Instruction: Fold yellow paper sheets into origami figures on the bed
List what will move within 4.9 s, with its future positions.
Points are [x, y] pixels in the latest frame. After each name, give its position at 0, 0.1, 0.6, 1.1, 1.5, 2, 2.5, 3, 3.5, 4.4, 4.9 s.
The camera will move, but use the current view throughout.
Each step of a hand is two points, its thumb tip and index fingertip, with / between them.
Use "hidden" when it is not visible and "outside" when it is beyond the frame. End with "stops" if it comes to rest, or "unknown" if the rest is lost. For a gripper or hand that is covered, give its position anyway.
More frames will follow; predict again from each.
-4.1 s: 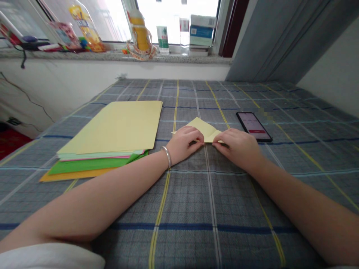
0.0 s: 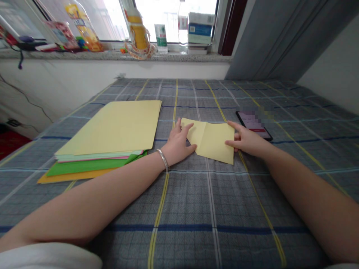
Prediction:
left hand: [194, 147]/[192, 126] [195, 147]/[196, 133] [196, 150]/[205, 140] [195, 145]/[203, 139] [197, 149]/[205, 139] [199, 148]/[203, 138] [200, 153]/[204, 138] [202, 153]/[204, 138] [200, 153]/[206, 139] [205, 149]/[210, 140] [207, 151]/[209, 140]
right hand: [224, 143]/[227, 123] [224, 145]/[223, 126] [236, 148]/[216, 141] [224, 155]/[212, 153] [222, 152]/[215, 155] [213, 142]/[216, 144] [213, 142]/[219, 145] [212, 141]/[218, 145] [215, 140]/[219, 143] [214, 140]/[217, 140] [210, 154]/[209, 156]

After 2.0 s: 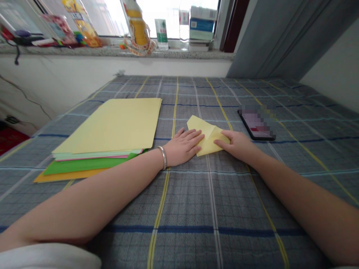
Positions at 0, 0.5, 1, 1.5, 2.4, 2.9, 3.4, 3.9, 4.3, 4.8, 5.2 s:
left hand: [201, 147]/[204, 137] [201, 153]/[205, 137] [203, 153]/[205, 137] [201, 152]/[208, 138] [206, 148]/[211, 139] [208, 150]/[210, 139] [199, 155]/[203, 136] [205, 155]/[208, 139] [202, 154]/[209, 138] [202, 155]/[210, 141] unknown
right hand: [214, 141]/[218, 143] [214, 141]/[221, 144] [214, 140]/[219, 144] [216, 139]/[220, 143] [215, 139]/[219, 139] [211, 154]/[210, 155] [215, 157]/[208, 157] [216, 159]/[206, 157] [216, 159]/[202, 156] [220, 158]/[208, 157] [227, 155]/[214, 156]

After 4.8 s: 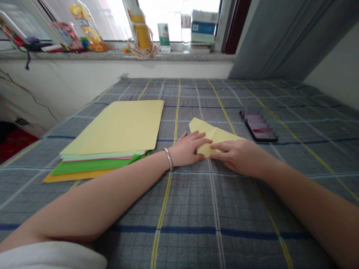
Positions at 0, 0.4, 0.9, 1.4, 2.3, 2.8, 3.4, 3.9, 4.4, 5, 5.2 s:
folded yellow origami paper: [213, 138] [214, 138] [215, 139] [215, 140] [214, 140] [215, 139] [216, 140] [218, 142] [212, 148] stops
right hand: [222, 160]/[210, 158] [229, 156]/[217, 157] [244, 153]/[231, 154] [255, 150]/[240, 151] [234, 154]/[226, 149] [236, 150]/[231, 149] [230, 161]/[228, 162] [234, 154]/[222, 147] [235, 153]/[226, 151] [229, 160]/[225, 157] [229, 161]/[224, 158]

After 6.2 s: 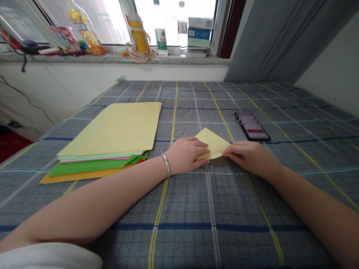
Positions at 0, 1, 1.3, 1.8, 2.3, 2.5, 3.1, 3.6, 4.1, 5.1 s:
left hand: [210, 162]/[210, 153] [205, 162]/[207, 157] [205, 164]/[209, 155] [207, 163]/[210, 154] [200, 148]/[198, 150] [199, 147]/[196, 147] [196, 144]/[194, 142] [193, 143]/[199, 137] [208, 159]/[216, 146] [208, 161]/[218, 151]
right hand: [226, 155]/[225, 157] [229, 159]/[226, 160] [228, 164]/[227, 164] [231, 156]/[230, 158] [230, 148]/[230, 148] [228, 149]/[228, 149] [224, 141]/[226, 143] [223, 141]/[225, 143] [226, 140]/[227, 142] [236, 144]/[232, 135]

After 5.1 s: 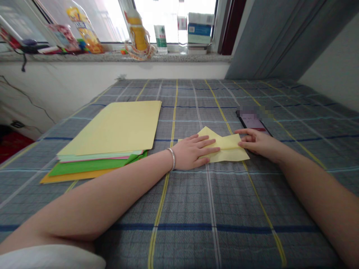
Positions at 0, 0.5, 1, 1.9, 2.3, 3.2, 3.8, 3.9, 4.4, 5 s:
left hand: [209, 160]/[219, 150] [209, 159]/[223, 148] [209, 159]/[220, 147] [208, 155]/[211, 136] [207, 161]/[216, 147] [206, 163]/[214, 149] [206, 164]/[210, 150] stops
right hand: [237, 143]/[233, 134] [237, 151]/[240, 152] [244, 152]/[249, 154] [215, 140]/[218, 141] [214, 140]/[217, 142] [229, 147]/[223, 148] [221, 152]/[214, 152] [222, 153]/[217, 153] [237, 149]/[230, 153] [247, 150]/[245, 156]

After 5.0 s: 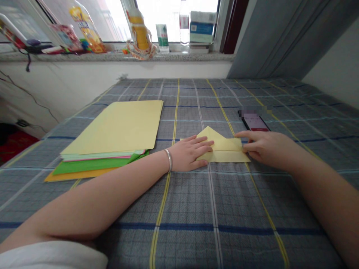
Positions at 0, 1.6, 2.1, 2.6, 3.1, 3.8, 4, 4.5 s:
folded yellow origami paper: [213, 146] [210, 146] [210, 146] [210, 146] [210, 146] [211, 146] [213, 145] [225, 127]
left hand: [207, 163]/[213, 150] [187, 152]/[193, 153] [179, 149]/[182, 153] [174, 147]/[177, 154] [195, 148]/[194, 138] [189, 147]/[194, 138] [191, 147]/[194, 134] [196, 138]/[204, 121]
right hand: [249, 150]/[248, 157] [223, 148]/[221, 150] [224, 148]/[221, 150] [224, 148]/[221, 150] [224, 148]/[221, 142] [226, 143]/[222, 134] [228, 138]/[226, 136] [241, 126]/[241, 129]

